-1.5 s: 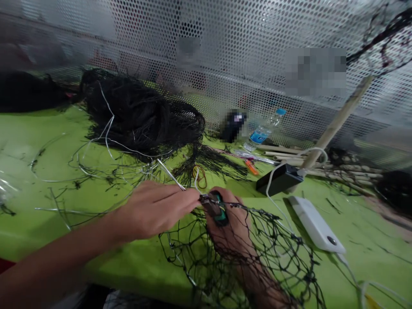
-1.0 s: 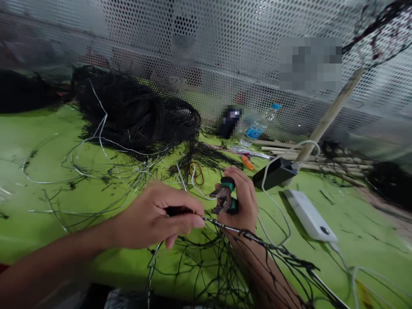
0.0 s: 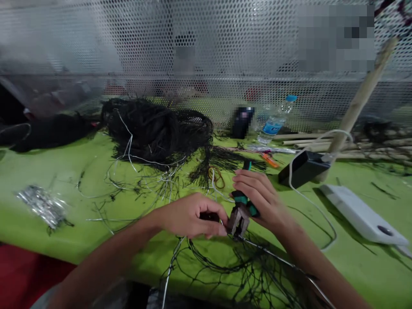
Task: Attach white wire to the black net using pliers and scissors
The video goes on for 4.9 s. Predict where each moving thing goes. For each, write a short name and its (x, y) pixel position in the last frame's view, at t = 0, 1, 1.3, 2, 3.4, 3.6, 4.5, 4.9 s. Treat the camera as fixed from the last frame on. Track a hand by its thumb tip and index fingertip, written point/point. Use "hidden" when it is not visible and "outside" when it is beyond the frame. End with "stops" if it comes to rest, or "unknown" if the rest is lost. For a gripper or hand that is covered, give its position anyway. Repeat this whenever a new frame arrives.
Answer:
green and black pliers: (243, 203) (252, 211) (252, 211) (234, 204) (240, 208) stops
black net with white wire hoop: (229, 270) (213, 297) (212, 293) (220, 266) (209, 260) stops
left hand: (237, 247)/(223, 233) (224, 255)/(215, 250) (223, 257)/(215, 250) (210, 219)/(214, 220) (217, 219)/(208, 225) (219, 219)/(209, 225) (215, 218)/(209, 225) (211, 215)/(209, 225)
right hand: (236, 196)/(227, 187) (240, 196)/(233, 198) (240, 196)/(234, 201) (238, 205)/(233, 197) (224, 226)/(221, 236) (225, 225)/(221, 236) (222, 222)/(218, 234) (221, 221)/(219, 233)

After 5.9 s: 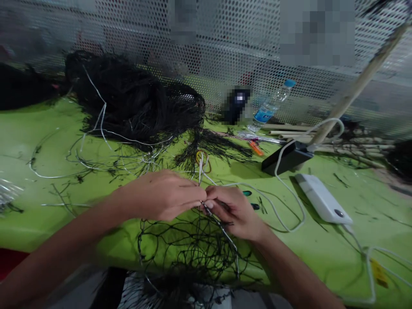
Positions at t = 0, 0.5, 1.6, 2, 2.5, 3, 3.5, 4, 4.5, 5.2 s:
green and black pliers: (239, 197) (218, 201) (365, 184) (206, 193) (203, 187) (209, 183) (203, 166) (209, 186) (222, 172) (239, 161)
black net with white wire hoop: (190, 247) (198, 244) (200, 197) (190, 194) (198, 192) (203, 202) (204, 205) (206, 207) (202, 201) (214, 195)
left hand: (199, 199)/(193, 201) (195, 190)/(196, 189) (164, 143)/(166, 144) (165, 145)/(167, 148) (173, 153)/(173, 160) (181, 159)/(183, 159) (176, 148)/(178, 154) (183, 173)/(186, 175) (98, 151)/(106, 109) (217, 157)/(228, 130)
right hand: (203, 200)/(204, 211) (230, 210)/(219, 196) (299, 190)/(265, 168) (201, 222)/(189, 199) (203, 206)/(194, 194) (207, 208)/(198, 190) (204, 188)/(198, 175) (204, 189)/(201, 165) (209, 181)/(210, 173) (225, 183)/(222, 172)

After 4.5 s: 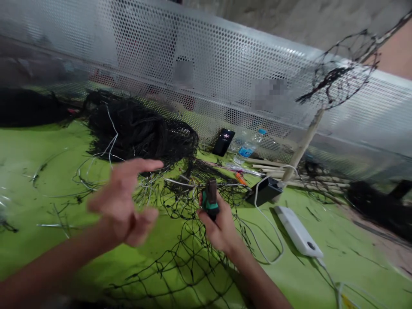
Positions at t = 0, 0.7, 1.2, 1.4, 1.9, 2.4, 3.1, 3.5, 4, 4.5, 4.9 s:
green and black pliers: (210, 201) (222, 193) (216, 199) (213, 201) (212, 202) (233, 209) (214, 207) (213, 209) (210, 210) (212, 216) (210, 212)
black net with white wire hoop: (193, 227) (203, 221) (203, 227) (200, 224) (196, 224) (198, 217) (200, 225) (201, 226) (203, 225) (209, 227) (207, 228)
left hand: (137, 188)/(143, 161) (206, 191)/(214, 172) unknown
right hand: (200, 208)/(200, 201) (213, 211)/(211, 201) (213, 218)/(208, 207) (212, 223)/(202, 210) (211, 228)/(199, 203) (228, 234)/(213, 207) (210, 216)/(208, 191) (208, 216)/(210, 187) (203, 217)/(212, 190) (204, 220)/(218, 196) (203, 218)/(208, 201)

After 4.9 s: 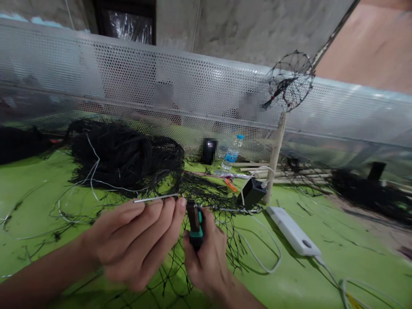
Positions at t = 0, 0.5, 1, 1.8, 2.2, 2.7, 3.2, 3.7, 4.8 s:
green and black pliers: (194, 226) (189, 211) (186, 213) (195, 208) (194, 220) (196, 222) (190, 225) (197, 223) (196, 223)
black net with white wire hoop: (187, 245) (169, 243) (167, 249) (175, 243) (175, 248) (173, 250) (167, 248) (172, 249) (170, 249)
left hand: (169, 220)/(181, 210) (178, 190)/(180, 187) (179, 187)/(181, 187) (188, 207)/(173, 185) (184, 201)/(180, 202) (184, 202)/(187, 201) (176, 196)/(179, 193) (184, 197)/(180, 202) (172, 233)/(187, 203)
right hand: (189, 234)/(191, 214) (184, 226)/(185, 221) (172, 231)/(178, 222) (183, 223)/(187, 216) (179, 225)/(183, 221) (181, 224)/(181, 217) (176, 231)/(174, 213) (182, 228)/(181, 214) (181, 228)/(181, 226)

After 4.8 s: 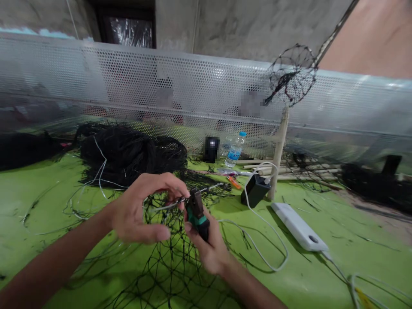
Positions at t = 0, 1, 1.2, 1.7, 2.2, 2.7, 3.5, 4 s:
green and black pliers: (198, 218) (187, 223) (186, 224) (182, 226) (182, 221) stops
black net with white wire hoop: (174, 240) (161, 244) (160, 245) (160, 249) (161, 246) (159, 248) (161, 250) (163, 246)
left hand: (174, 223)/(188, 197) (167, 199)/(172, 208) (166, 202)/(169, 209) (160, 207)/(161, 213) (167, 199)/(167, 203) (168, 203)/(166, 202) (166, 202)/(165, 201) (166, 198)/(167, 200)
right hand: (185, 223)/(184, 221) (177, 236)/(177, 230) (177, 238)/(177, 234) (173, 242)/(174, 236) (172, 238)/(173, 232) (171, 239)/(174, 234) (172, 236)/(174, 234) (172, 235)/(174, 231)

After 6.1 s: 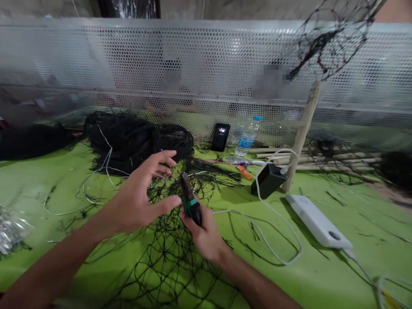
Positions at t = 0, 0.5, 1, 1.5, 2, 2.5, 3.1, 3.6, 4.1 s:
green and black pliers: (191, 202) (192, 214) (191, 213) (191, 219) (191, 219) (196, 219) (278, 215) (212, 228) (211, 234)
black net with white wire hoop: (171, 233) (170, 232) (168, 236) (168, 236) (166, 237) (163, 240) (148, 240) (155, 213) (160, 218)
left hand: (170, 187)/(171, 157) (167, 194)/(166, 196) (165, 196)/(165, 196) (167, 200)/(168, 204) (165, 206)/(167, 207) (164, 200)/(166, 202) (170, 194)/(171, 203) (188, 205)/(180, 206) (190, 212)/(183, 211)
right hand: (181, 213)/(182, 213) (182, 216)/(183, 214) (181, 215)/(180, 200) (182, 219)/(182, 202) (181, 220)/(181, 205) (188, 228)/(184, 203) (236, 222)/(219, 201) (201, 241)/(203, 218) (200, 245)/(202, 221)

